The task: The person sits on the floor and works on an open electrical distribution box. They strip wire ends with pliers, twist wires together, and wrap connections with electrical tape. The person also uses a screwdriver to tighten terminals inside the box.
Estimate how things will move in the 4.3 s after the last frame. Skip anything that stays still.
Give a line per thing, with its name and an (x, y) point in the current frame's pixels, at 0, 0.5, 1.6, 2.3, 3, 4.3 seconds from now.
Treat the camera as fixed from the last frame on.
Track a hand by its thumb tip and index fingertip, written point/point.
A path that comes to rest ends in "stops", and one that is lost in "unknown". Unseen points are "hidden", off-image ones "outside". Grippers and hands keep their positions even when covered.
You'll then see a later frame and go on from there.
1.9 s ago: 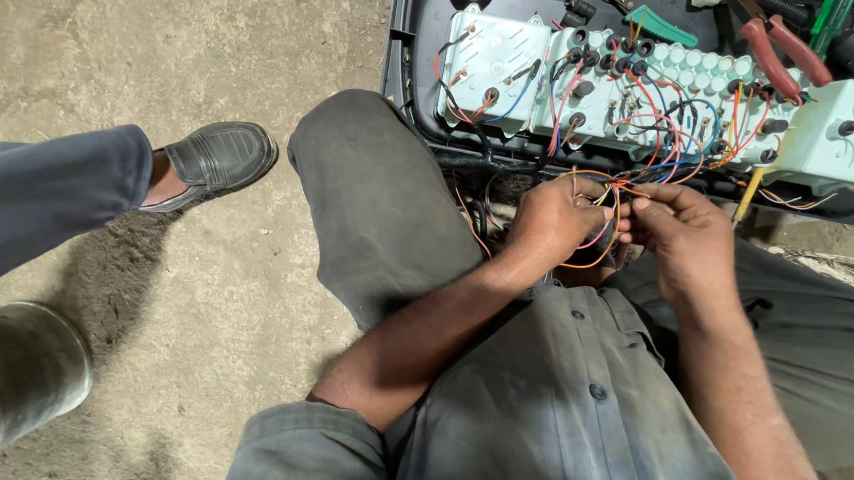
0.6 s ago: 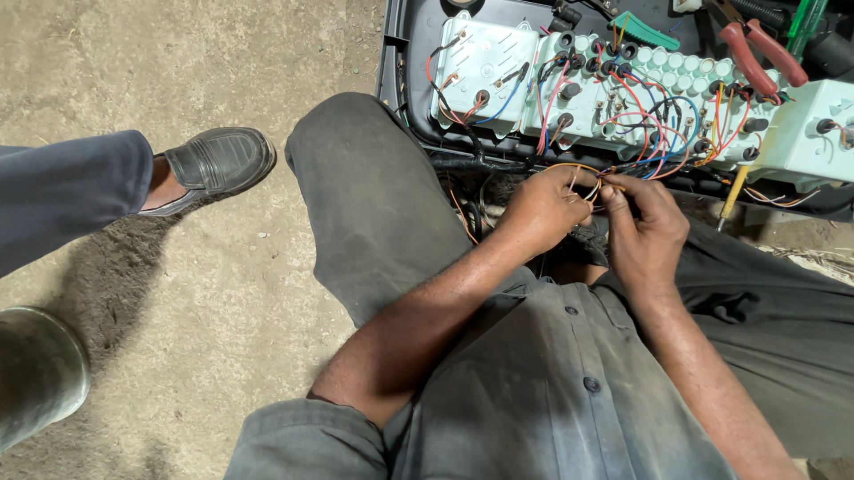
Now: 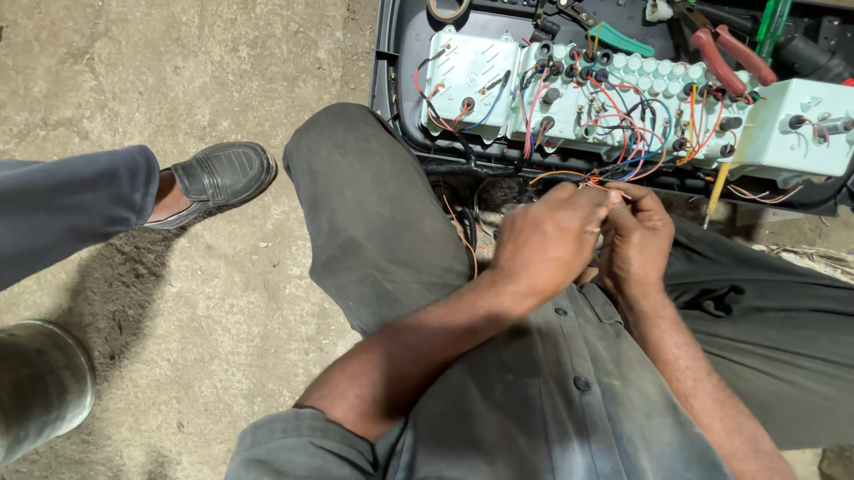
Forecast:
red-handled pliers: (718, 45) (718, 45) (718, 45) (730, 29) (651, 233) (629, 215)
bunch of coloured wires: (590, 183) (618, 177) (586, 198) (588, 196) stops
left hand: (595, 215)/(595, 203) (615, 170)/(606, 158) (595, 191)/(590, 188) (598, 192)/(596, 180) (605, 188)/(605, 175) (598, 185)/(598, 178)
right hand: (612, 195)/(610, 189) (601, 201)/(605, 196) (761, 101)/(768, 93) (715, 49)/(753, 41) (619, 273)/(611, 244) (624, 249)/(624, 231)

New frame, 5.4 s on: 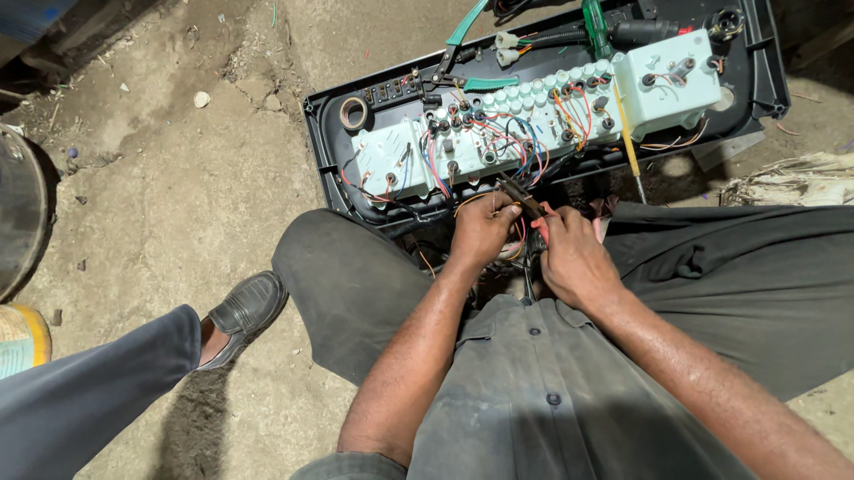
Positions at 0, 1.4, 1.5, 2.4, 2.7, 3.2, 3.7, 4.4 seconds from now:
red-handled pliers: (536, 216) (535, 228) (534, 224) (557, 215) (553, 217) (557, 218) (543, 210) (541, 212)
bunch of coloured wires: (516, 224) (515, 226) (512, 225) (531, 219) (531, 227) (530, 237) stops
right hand: (547, 247)/(547, 217) (547, 256)/(525, 244) (541, 258)/(521, 241) (572, 248)/(565, 221) (564, 242)/(566, 218) (566, 239)/(570, 217) (560, 227)/(556, 202) (556, 230)/(558, 208)

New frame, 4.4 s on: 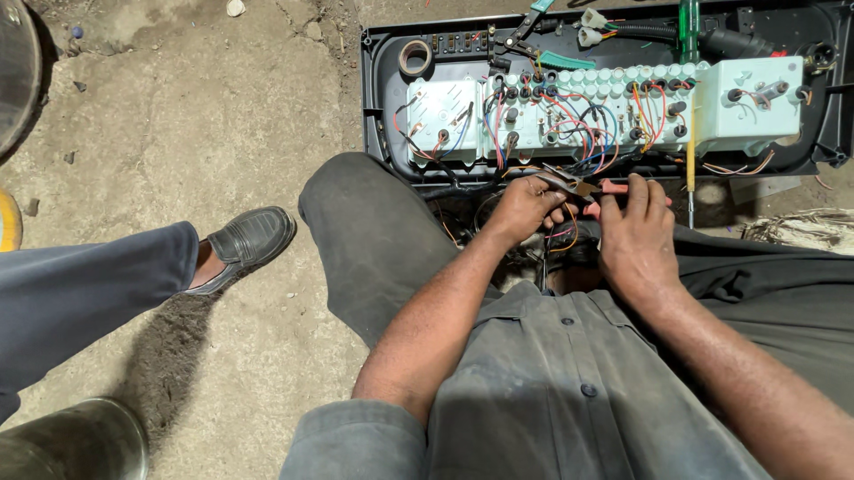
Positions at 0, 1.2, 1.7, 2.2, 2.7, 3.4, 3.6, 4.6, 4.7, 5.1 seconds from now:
red-handled pliers: (594, 195) (669, 84) (659, 97) stops
bunch of coloured wires: (566, 221) (560, 203) (568, 193) (564, 200) (558, 192) (560, 202) stops
left hand: (563, 194)/(572, 193) (532, 209)/(534, 192) (562, 228)/(568, 234) (562, 240)/(559, 235) (547, 209)/(553, 209) (560, 224)/(566, 219) (558, 225)/(558, 224) (551, 220)/(556, 214) (553, 223)/(558, 215) (556, 226)/(561, 221)
right hand: (603, 217)/(611, 195) (653, 115)/(685, 85) (581, 220)/(568, 217) (576, 228)/(571, 222) (570, 199)/(575, 189) (567, 218)/(556, 215) (565, 222)/(556, 221) (569, 220)/(566, 219) (565, 230)/(569, 214) (563, 226)/(564, 219)

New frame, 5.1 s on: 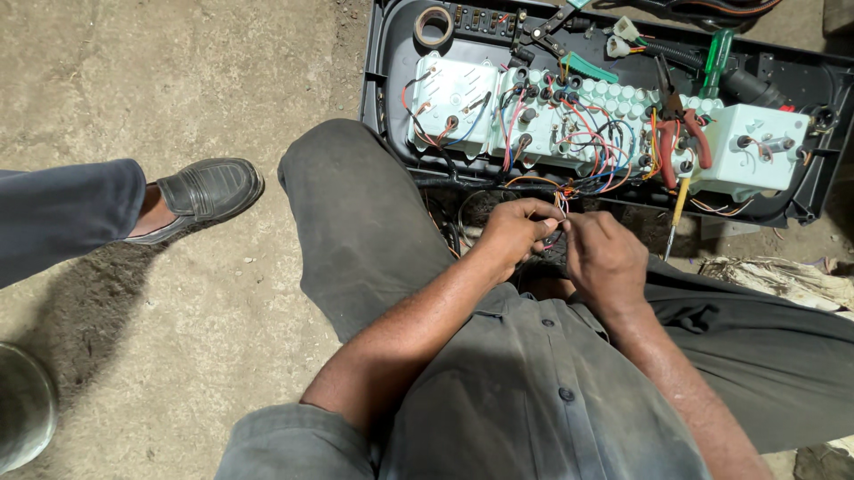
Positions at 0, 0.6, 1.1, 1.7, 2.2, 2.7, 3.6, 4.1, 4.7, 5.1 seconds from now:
left hand: (553, 225)/(559, 221) (551, 226)/(561, 218) (550, 223)/(561, 217) (550, 223)/(560, 216) (551, 221)/(561, 213) (549, 222)/(560, 213) (556, 223)/(556, 210) (567, 251)/(561, 237) (558, 254)/(557, 250) (564, 221)/(569, 215)
right hand: (568, 228)/(571, 220) (567, 237)/(572, 227) (566, 238)/(572, 231) (571, 229)/(574, 226) (566, 219)/(556, 226) (565, 219)/(558, 223) (577, 216)/(563, 220) (585, 213)/(583, 213) (581, 193)/(578, 196) (577, 207)/(576, 202)

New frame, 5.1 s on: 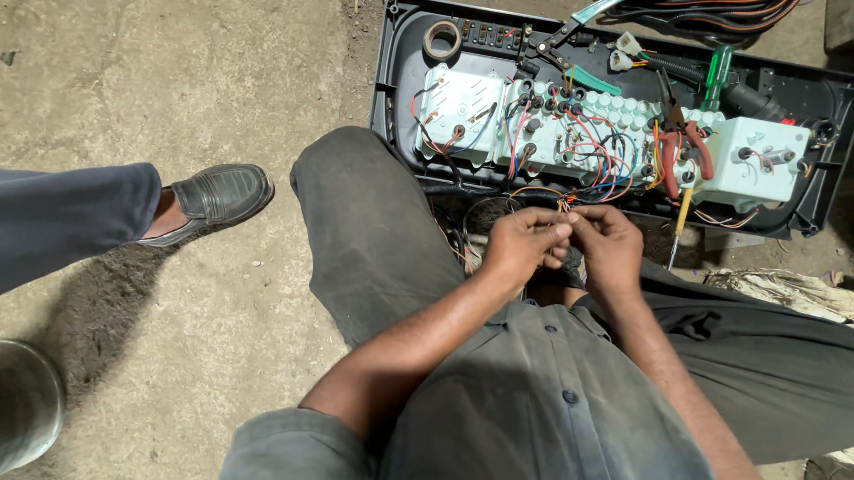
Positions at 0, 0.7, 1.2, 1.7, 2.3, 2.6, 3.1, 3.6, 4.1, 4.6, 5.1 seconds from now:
right hand: (576, 217)/(575, 212) (572, 229)/(564, 226) (567, 232)/(564, 236) (572, 233)/(574, 221) (566, 230)/(566, 222) (570, 222)/(560, 234) (571, 229)/(572, 226) (569, 233)/(573, 228) (570, 233)/(575, 226) (568, 228)/(572, 223) (567, 226)/(572, 226)

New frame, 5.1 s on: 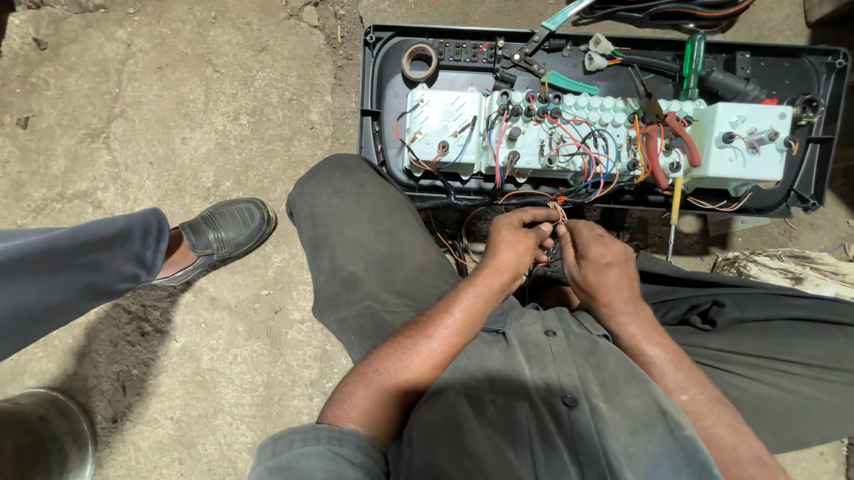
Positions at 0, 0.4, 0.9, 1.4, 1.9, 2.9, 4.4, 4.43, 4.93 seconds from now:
left hand: (550, 227)/(559, 216) (550, 220)/(559, 216) (559, 218)/(550, 229) (548, 205)/(542, 197) (553, 206)/(556, 221) (557, 221)/(565, 221) (541, 217)/(542, 207) (545, 218)/(545, 211) (539, 209)/(532, 213)
right hand: (561, 232)/(567, 231) (583, 234)/(569, 240) (568, 244)/(566, 239) (590, 231)/(594, 216) (578, 216)/(577, 213) (573, 217)/(560, 222) (577, 212)/(566, 220) stops

